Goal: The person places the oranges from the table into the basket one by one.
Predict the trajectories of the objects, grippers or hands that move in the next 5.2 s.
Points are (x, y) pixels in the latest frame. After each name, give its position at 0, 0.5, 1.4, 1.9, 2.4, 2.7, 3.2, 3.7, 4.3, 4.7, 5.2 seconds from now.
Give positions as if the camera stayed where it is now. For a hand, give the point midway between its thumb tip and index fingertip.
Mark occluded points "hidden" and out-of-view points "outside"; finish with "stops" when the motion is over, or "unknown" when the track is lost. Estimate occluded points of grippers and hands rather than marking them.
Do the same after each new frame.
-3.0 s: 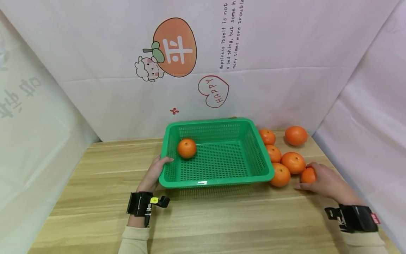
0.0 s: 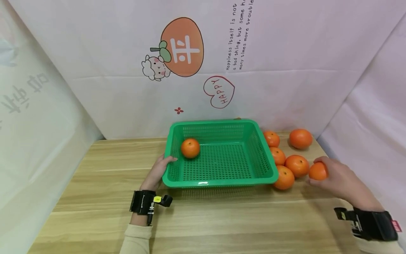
orange: hidden hidden (298, 159) (293, 154) (285, 151) (280, 150) (272, 149) (264, 149) (259, 149) (256, 150) (251, 148)

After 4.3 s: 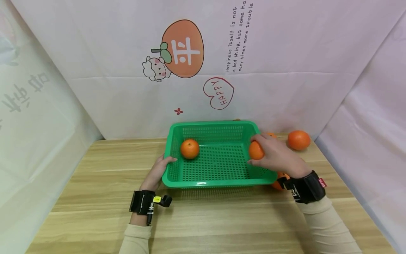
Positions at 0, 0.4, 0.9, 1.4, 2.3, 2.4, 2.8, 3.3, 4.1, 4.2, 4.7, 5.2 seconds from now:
orange: (258, 150) (255, 151) (250, 149) (242, 148) (229, 148) (228, 148) (222, 151) (215, 154) (204, 159) (203, 159) (198, 164) (190, 167)
right hand: (254, 153) (250, 153) (245, 152) (238, 151) (226, 153) (225, 152) (219, 155) (212, 159) (202, 163) (201, 163) (197, 169) (189, 172)

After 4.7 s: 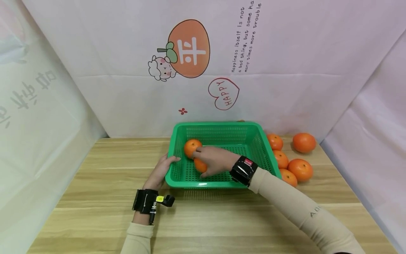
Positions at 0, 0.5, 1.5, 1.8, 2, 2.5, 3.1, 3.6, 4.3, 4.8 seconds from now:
orange: (202, 164) (193, 167) (190, 172) (190, 172) (190, 172) (190, 171) (191, 171) stops
right hand: (200, 169) (192, 172) (189, 174) (189, 175) (189, 174) (189, 173) (188, 173) (192, 167) (205, 155) (218, 151)

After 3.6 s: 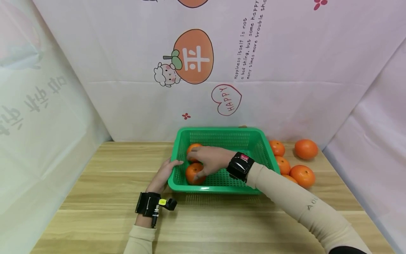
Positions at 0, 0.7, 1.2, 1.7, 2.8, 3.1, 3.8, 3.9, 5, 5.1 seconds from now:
right hand: (195, 170) (208, 158) (221, 155) (235, 151) (269, 155) (279, 158) (297, 166) (298, 167) (297, 169) (294, 170)

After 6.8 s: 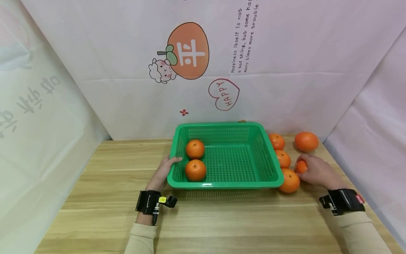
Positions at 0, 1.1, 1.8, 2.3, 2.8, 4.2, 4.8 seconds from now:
orange: (304, 168) hidden hidden (310, 156) (303, 153) (278, 145) (268, 144)

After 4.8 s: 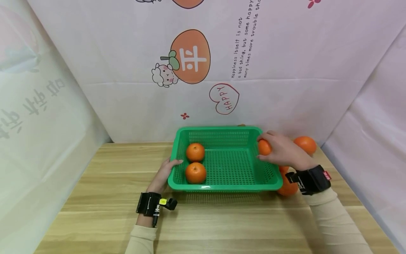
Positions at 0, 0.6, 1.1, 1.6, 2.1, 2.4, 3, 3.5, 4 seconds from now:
orange: (266, 147) (257, 145) (248, 145) (239, 146) (228, 148) (224, 147) (219, 148) (216, 148) (214, 150)
right hand: (262, 150) (252, 148) (243, 148) (236, 150) (225, 153) (221, 152) (216, 152) (214, 153) (212, 154)

